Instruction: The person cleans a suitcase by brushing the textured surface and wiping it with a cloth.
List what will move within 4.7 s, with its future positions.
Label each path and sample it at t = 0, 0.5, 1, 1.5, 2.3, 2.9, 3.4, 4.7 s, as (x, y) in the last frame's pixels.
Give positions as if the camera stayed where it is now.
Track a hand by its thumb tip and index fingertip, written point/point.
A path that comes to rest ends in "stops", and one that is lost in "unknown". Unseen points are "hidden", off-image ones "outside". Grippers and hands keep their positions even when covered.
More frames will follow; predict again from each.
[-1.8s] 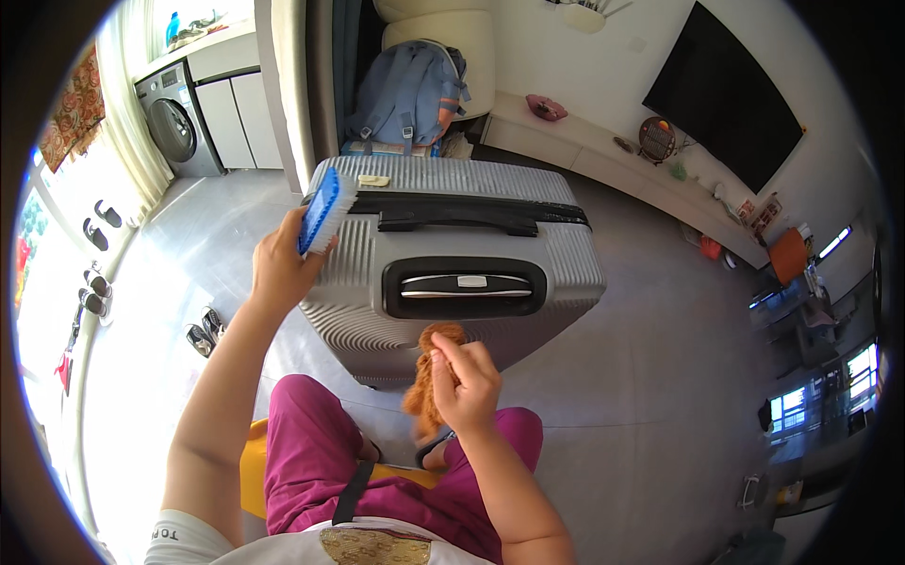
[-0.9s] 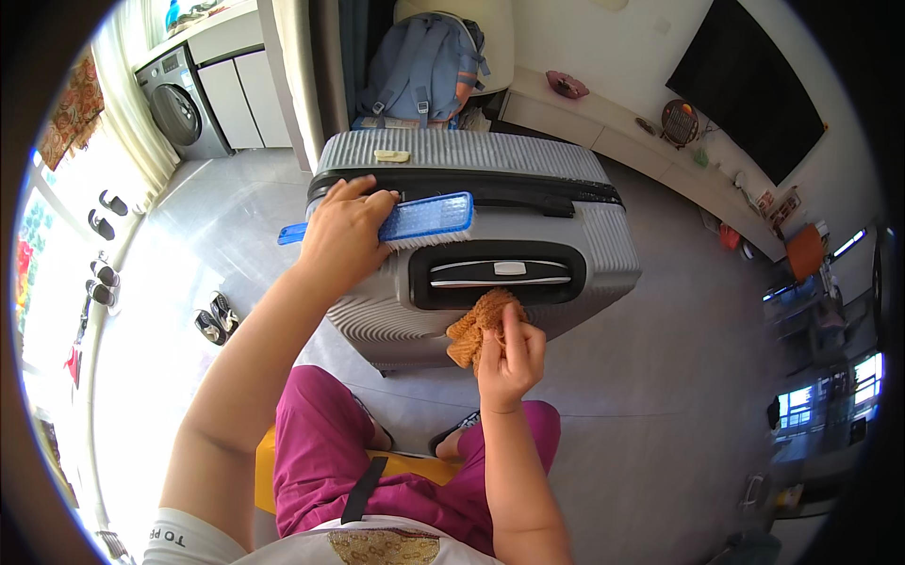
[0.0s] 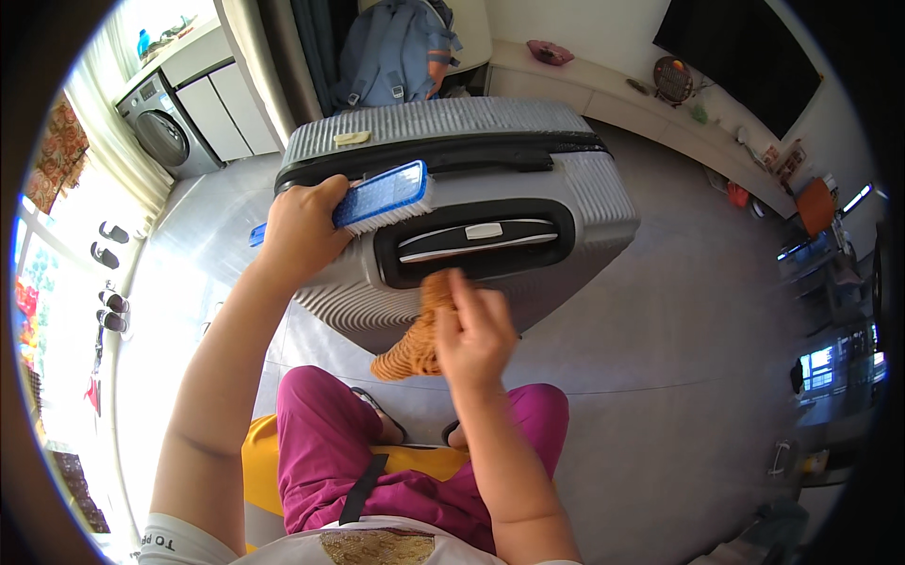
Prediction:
gray ribbed suitcase: (452, 215) (454, 219) (450, 218) (446, 219) (447, 207) (437, 203) (413, 201) (397, 207)
blue scrub brush: (359, 202) (360, 202) (364, 206) (364, 206) (344, 213) (351, 211) (312, 190) (271, 239)
orange cloth: (421, 332) (498, 313) (478, 316) (477, 322) (433, 257) (437, 250) (440, 192) (447, 234)
left hand: (343, 226)/(335, 203) (344, 225)/(337, 200) (348, 226)/(343, 199) (349, 227)/(350, 192) (336, 236)/(331, 201) (339, 232)/(330, 207) (318, 219)/(297, 208) (279, 253)/(266, 247)
right hand: (452, 303)/(456, 269) (488, 296)/(529, 277) (466, 279)/(522, 272) (491, 282)/(530, 272) (440, 231)/(447, 214) (409, 268)/(403, 244) (457, 196)/(453, 175) (375, 162)/(378, 130)

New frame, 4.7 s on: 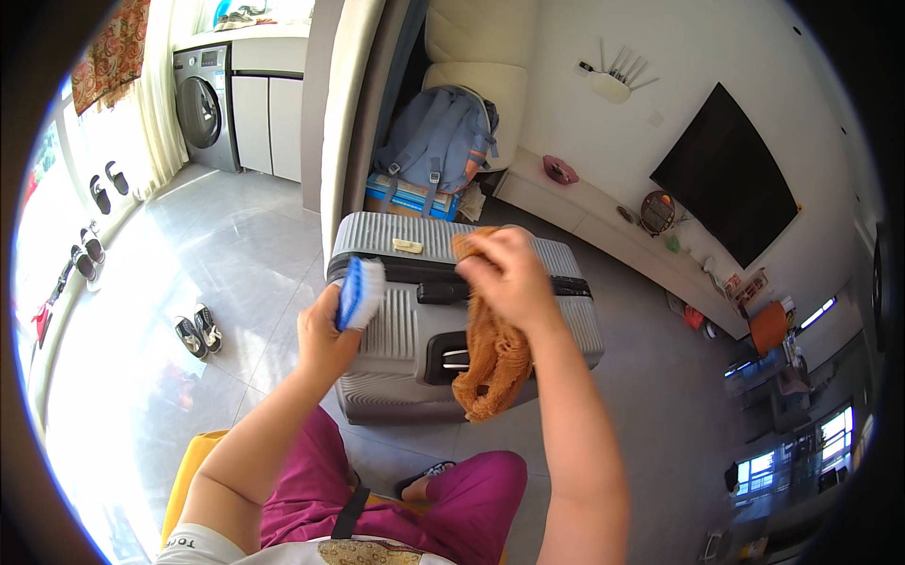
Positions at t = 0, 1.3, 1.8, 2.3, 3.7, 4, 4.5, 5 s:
gray ribbed suitcase: (460, 311) (452, 316) (459, 324) (467, 325) (416, 322) stops
blue scrub brush: (353, 299) (318, 316) (433, 279) (483, 318) (450, 292) (455, 290) stops
orange cloth: (492, 339) (407, 343) (567, 331) (566, 338) (530, 364) (533, 353) (536, 355) (532, 364)
left hand: (357, 313)/(348, 304) (337, 312)/(337, 298) (443, 301)/(406, 294) (470, 328)/(474, 308) (436, 302)/(434, 283) (441, 302)/(437, 284) stops
right hand: (459, 278)/(462, 253) (352, 381)/(347, 349) (650, 276)/(652, 266) (558, 330)/(567, 321) (524, 360)/(533, 346) (537, 342)/(550, 335) (484, 382)/(490, 362) (482, 378)/(494, 350)

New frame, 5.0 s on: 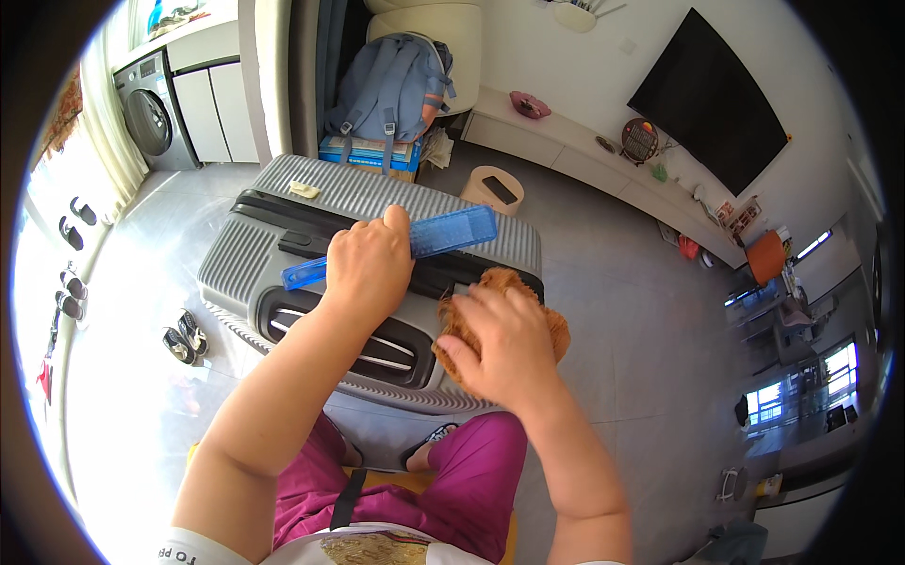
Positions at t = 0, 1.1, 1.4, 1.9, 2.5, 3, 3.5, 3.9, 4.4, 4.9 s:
gray ribbed suitcase: (372, 285) (385, 288) (391, 291) (400, 296) (381, 303) (375, 298) (346, 294) (340, 300) (362, 288) (372, 286)
blue scrub brush: (413, 242) (404, 245) (420, 254) (448, 347) (426, 354) (399, 331) (394, 338) (316, 229) (361, 245) (379, 245)
orange cloth: (506, 318) (545, 348) (547, 335) (532, 363) (509, 361) (497, 362) (476, 357) (467, 314) (525, 375) (494, 314)
left hand: (399, 259)/(387, 239) (381, 260)/(375, 239) (403, 294)/(406, 240) (445, 374)/(475, 329) (422, 378)/(455, 334) (419, 355)/(431, 313) (404, 371)/(416, 324) (328, 270)/(331, 210) (372, 264)/(364, 220) (390, 261)/(384, 216)
right hand: (448, 342)/(458, 306) (543, 315)/(549, 302) (546, 311)/(555, 296) (519, 351)/(543, 334) (499, 349)/(522, 329) (489, 347)/(510, 327) (473, 343)/(496, 321) (452, 299)/(471, 273) (518, 366)/(528, 346) (432, 351)/(445, 311)

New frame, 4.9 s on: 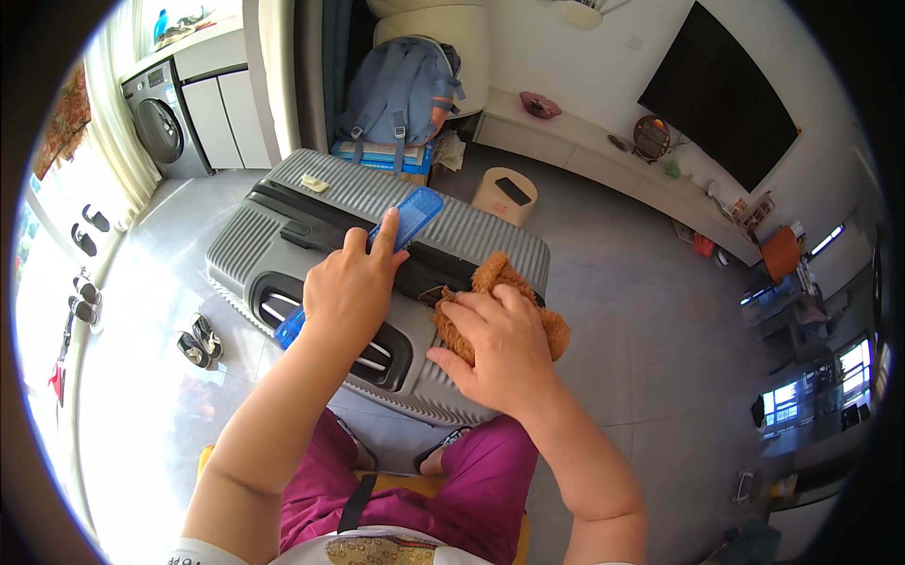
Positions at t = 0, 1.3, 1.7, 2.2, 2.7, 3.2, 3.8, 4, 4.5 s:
gray ribbed suitcase: (379, 285) (361, 302) stops
blue scrub brush: (385, 243) (398, 405) (386, 419) (386, 415) (392, 406) (390, 376) (406, 409) (402, 374) (368, 207)
orange cloth: (502, 311) (494, 323) (486, 324) (484, 321) (479, 322) (477, 325) (476, 323) (476, 321) (423, 345)
left hand: (397, 259)/(390, 214) (410, 439)/(420, 405) (399, 439)/(393, 401) (395, 433)/(389, 391) (407, 434)/(390, 394) (403, 415)/(382, 373) (412, 430)/(395, 389) (415, 419)/(398, 372) (368, 245)/(347, 208)
right hand: (439, 350)/(451, 308) (476, 270)/(483, 250) (472, 270)/(478, 250) (470, 269)/(477, 248) (468, 268)/(476, 247) (467, 269)/(474, 248) (466, 271)/(473, 250) (467, 271)/(473, 249) (380, 368)/(376, 345)

